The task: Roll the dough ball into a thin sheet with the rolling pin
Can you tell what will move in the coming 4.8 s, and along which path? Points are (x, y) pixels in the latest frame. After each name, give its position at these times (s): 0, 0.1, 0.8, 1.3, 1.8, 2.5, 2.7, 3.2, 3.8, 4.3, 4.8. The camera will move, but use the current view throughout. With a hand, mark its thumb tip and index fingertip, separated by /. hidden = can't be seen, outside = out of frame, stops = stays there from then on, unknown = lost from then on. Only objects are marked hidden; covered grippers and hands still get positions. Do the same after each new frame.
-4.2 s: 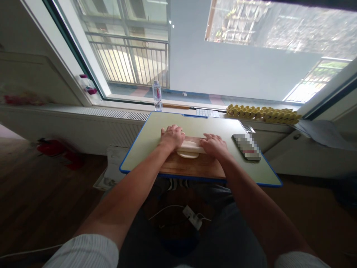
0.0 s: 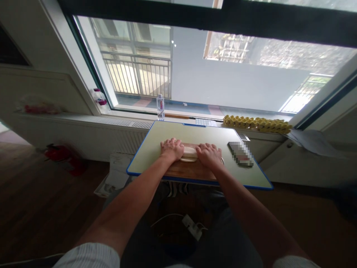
light wooden rolling pin: (190, 155) (189, 153) (189, 146) (189, 147) (189, 151) (191, 162) (191, 164) (190, 157) (190, 153) (190, 156) (190, 151)
left hand: (182, 145)/(181, 144) (182, 144)/(181, 142) (182, 131)/(180, 132) (183, 132)/(181, 133) (184, 141)/(182, 137) (184, 155)/(180, 147) (184, 158)/(179, 148) (183, 150)/(181, 142) (186, 143)/(182, 139) (186, 143)/(183, 141) (184, 137)/(182, 138)
right hand: (198, 147)/(199, 148) (197, 146)/(199, 144) (195, 136)/(201, 135) (195, 137)/(201, 136) (198, 143)/(202, 140) (200, 157)/(206, 151) (201, 160)/(207, 153) (200, 151)/(200, 149) (198, 145)/(200, 141) (199, 147)/(200, 143) (197, 145)/(199, 140)

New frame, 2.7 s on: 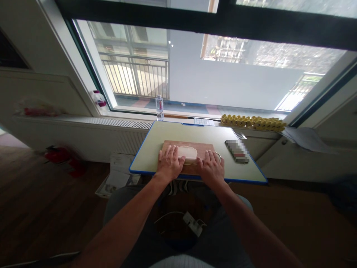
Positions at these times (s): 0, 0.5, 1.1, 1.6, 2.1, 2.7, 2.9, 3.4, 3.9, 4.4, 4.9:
light wooden rolling pin: (190, 162) (189, 155) (189, 151) (189, 154) (189, 149) (189, 146) (189, 146) (189, 148) (189, 150) (189, 157) (190, 161)
left hand: (184, 156)/(179, 146) (183, 148)/(180, 141) (185, 142)/(182, 138) (185, 141)/(182, 140) (183, 136)/(181, 137) (184, 129)/(181, 132) (184, 130)/(180, 132) (185, 135)/(181, 135) (184, 139)/(182, 140) (184, 148)/(181, 143) (183, 156)/(179, 147)
right hand: (199, 158)/(205, 151) (198, 149)/(199, 147) (197, 144)/(199, 140) (198, 145)/(199, 141) (196, 143)/(198, 139) (195, 138)/(199, 135) (195, 137)/(200, 135) (195, 140)/(199, 136) (196, 144)/(199, 141) (197, 152)/(201, 148) (198, 161)/(204, 153)

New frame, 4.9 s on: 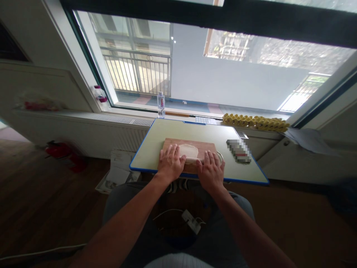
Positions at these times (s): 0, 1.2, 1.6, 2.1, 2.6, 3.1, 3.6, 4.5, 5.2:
light wooden rolling pin: (191, 160) (189, 153) (188, 148) (189, 144) (189, 145) (189, 150) (189, 158) (189, 149) (189, 144)
left hand: (184, 155)/(180, 145) (183, 144)/(181, 140) (184, 137)/(182, 136) (183, 129)/(180, 130) (184, 132)/(181, 132) (185, 140)/(182, 137) (185, 152)/(181, 143) (186, 139)/(183, 136) (185, 130)/(181, 130)
right hand: (200, 160)/(205, 152) (196, 146)/(200, 143) (195, 140)/(196, 137) (194, 135)/(198, 133) (196, 138)/(198, 136) (197, 143)/(200, 140) (196, 155)/(204, 148) (194, 140)/(198, 138) (194, 133)/(199, 133)

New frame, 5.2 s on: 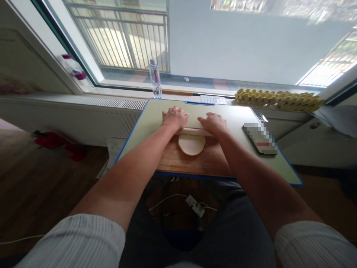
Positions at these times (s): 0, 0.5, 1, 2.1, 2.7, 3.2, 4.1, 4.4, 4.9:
light wooden rolling pin: (193, 132) (193, 130) (193, 132) (194, 142) (193, 150) (196, 157) (191, 154) (191, 146) (194, 154)
left hand: (188, 113)/(183, 114) (187, 110)/(182, 111) (188, 114)/(183, 114) (188, 132)/(184, 126) (187, 142)/(183, 130) (185, 158)/(180, 141) (185, 147)/(181, 135) (185, 137)/(182, 129) (184, 149)/(181, 136)
right hand: (199, 118)/(206, 116) (199, 115)/(205, 116) (199, 119)/(206, 119) (203, 134)/(209, 130) (202, 144)/(210, 135) (202, 164)/(215, 149) (200, 151)/(212, 138) (199, 139)/(209, 131) (199, 158)/(212, 143)

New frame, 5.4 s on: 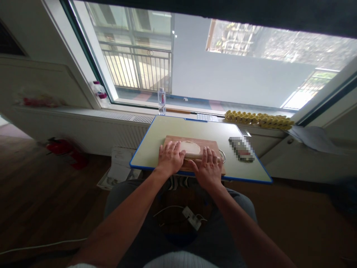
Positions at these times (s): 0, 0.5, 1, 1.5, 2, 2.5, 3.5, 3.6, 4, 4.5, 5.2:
light wooden rolling pin: (191, 156) (191, 154) (190, 151) (190, 150) (191, 145) (196, 141) (192, 154) (191, 154) (190, 152) (190, 151) (193, 155)
left hand: (184, 150)/(181, 142) (184, 147)/(182, 141) (185, 142)/(184, 140) (185, 140)/(185, 136) (186, 158)/(190, 154) (194, 153)/(200, 154) (181, 146)/(183, 142) (181, 146)/(183, 142) (181, 141)/(182, 139) (181, 141)/(183, 138) (182, 149)/(184, 144)
right hand: (192, 160)/(204, 148) (192, 155)/(203, 145) (193, 151)/(203, 142) (194, 151)/(198, 147) (198, 150)/(199, 149) (200, 145)/(202, 144) (202, 146)/(201, 143) (202, 145)/(202, 142) (200, 142)/(199, 137) (199, 142)/(198, 137) (205, 152)/(205, 145)

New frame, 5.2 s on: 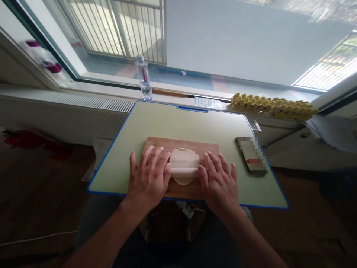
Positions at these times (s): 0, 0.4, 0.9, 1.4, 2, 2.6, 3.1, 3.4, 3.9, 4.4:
light wooden rolling pin: (184, 172) (186, 163) (186, 166) (187, 165) (186, 168) (187, 160) (187, 167) (186, 161) (186, 153) (186, 155)
left hand: (168, 165)/(171, 154) (172, 149)/(174, 140) (172, 154)/(177, 142) (175, 153)/(178, 140) (176, 155)/(179, 142) (179, 144)/(180, 135) (181, 155)/(180, 143) (181, 144)/(180, 137) (181, 131)/(178, 130) (180, 137)/(177, 134)
right hand: (202, 168)/(202, 154) (200, 153)/(201, 143) (198, 150)/(202, 139) (201, 157)/(202, 142) (200, 156)/(203, 143) (200, 147)/(203, 135) (202, 158)/(204, 145) (201, 151)/(203, 138) (201, 140)/(204, 130) (201, 144)/(204, 133)

